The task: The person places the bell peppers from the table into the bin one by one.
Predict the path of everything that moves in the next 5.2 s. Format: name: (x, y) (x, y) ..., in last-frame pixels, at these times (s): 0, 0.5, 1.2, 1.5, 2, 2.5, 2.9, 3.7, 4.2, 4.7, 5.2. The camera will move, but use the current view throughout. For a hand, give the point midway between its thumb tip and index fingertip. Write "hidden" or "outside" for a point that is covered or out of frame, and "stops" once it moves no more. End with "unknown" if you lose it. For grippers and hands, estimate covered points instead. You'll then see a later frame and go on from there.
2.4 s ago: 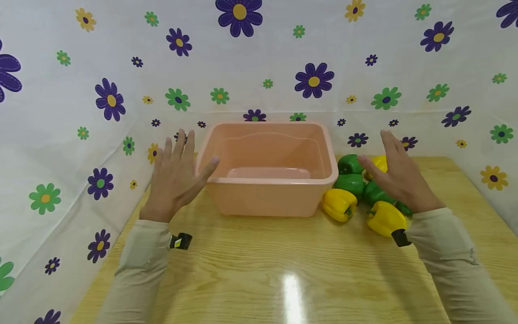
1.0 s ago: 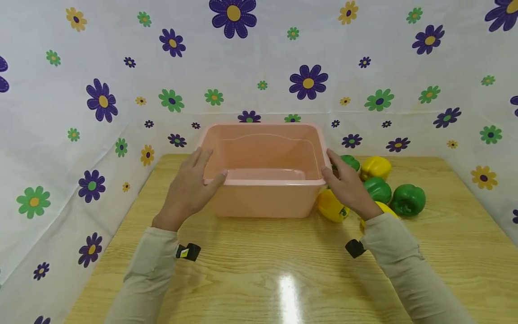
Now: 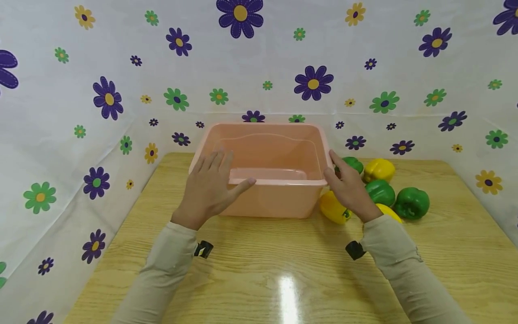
right hand: (315, 157) (314, 158) (312, 158) (312, 158) (312, 158) (312, 158) (312, 158) (318, 153) (347, 151) (373, 159) (387, 167)

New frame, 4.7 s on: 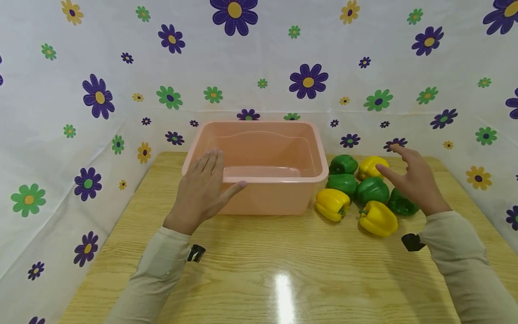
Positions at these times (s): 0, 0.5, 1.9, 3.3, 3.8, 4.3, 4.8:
green bell pepper: (403, 202) (403, 202) (403, 202) (404, 200) (405, 200) (409, 192) (405, 177)
right hand: (367, 157) (381, 165) (391, 190) (391, 193) (393, 194) (395, 186) (391, 172)

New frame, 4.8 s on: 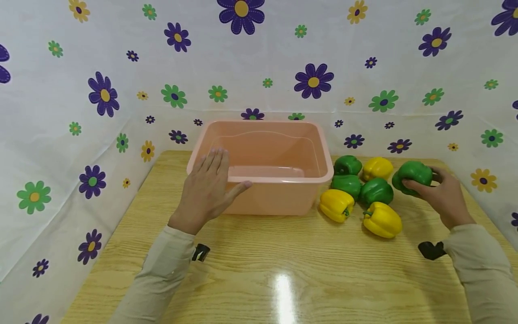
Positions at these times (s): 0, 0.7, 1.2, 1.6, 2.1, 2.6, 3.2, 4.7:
green bell pepper: (413, 178) (398, 159) (384, 150) (375, 146) (368, 142) (361, 139) (354, 137) (338, 136)
right hand: (396, 173) (382, 155) (369, 146) (361, 142) (354, 139) (347, 137) (341, 134) (325, 133)

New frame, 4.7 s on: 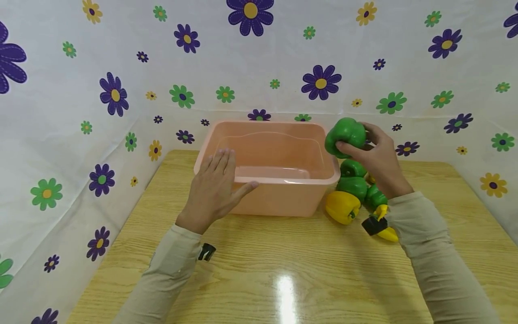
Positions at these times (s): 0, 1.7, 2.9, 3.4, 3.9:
right hand: (333, 134) (324, 136) (333, 133) (346, 133) (362, 139)

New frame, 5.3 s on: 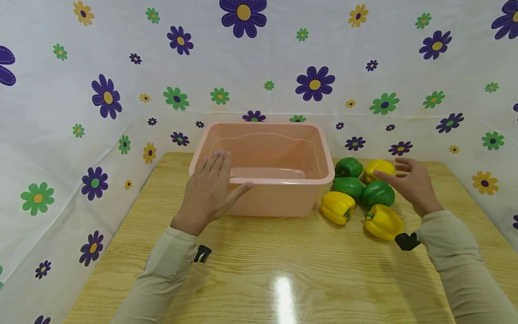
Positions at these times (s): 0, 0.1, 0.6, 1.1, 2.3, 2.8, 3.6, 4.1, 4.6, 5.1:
right hand: (370, 164) (370, 166) (368, 175) (366, 180) (362, 186) (361, 187) (362, 187) (363, 186) (366, 185) (369, 181)

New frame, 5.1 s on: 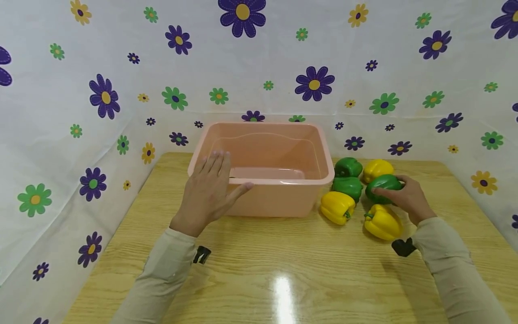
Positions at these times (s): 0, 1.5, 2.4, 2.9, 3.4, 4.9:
green bell pepper: (384, 189) (384, 167) (372, 156) (365, 149) (361, 145) (349, 136)
right hand: (368, 181) (370, 160) (358, 149) (352, 143) (350, 138) (338, 130)

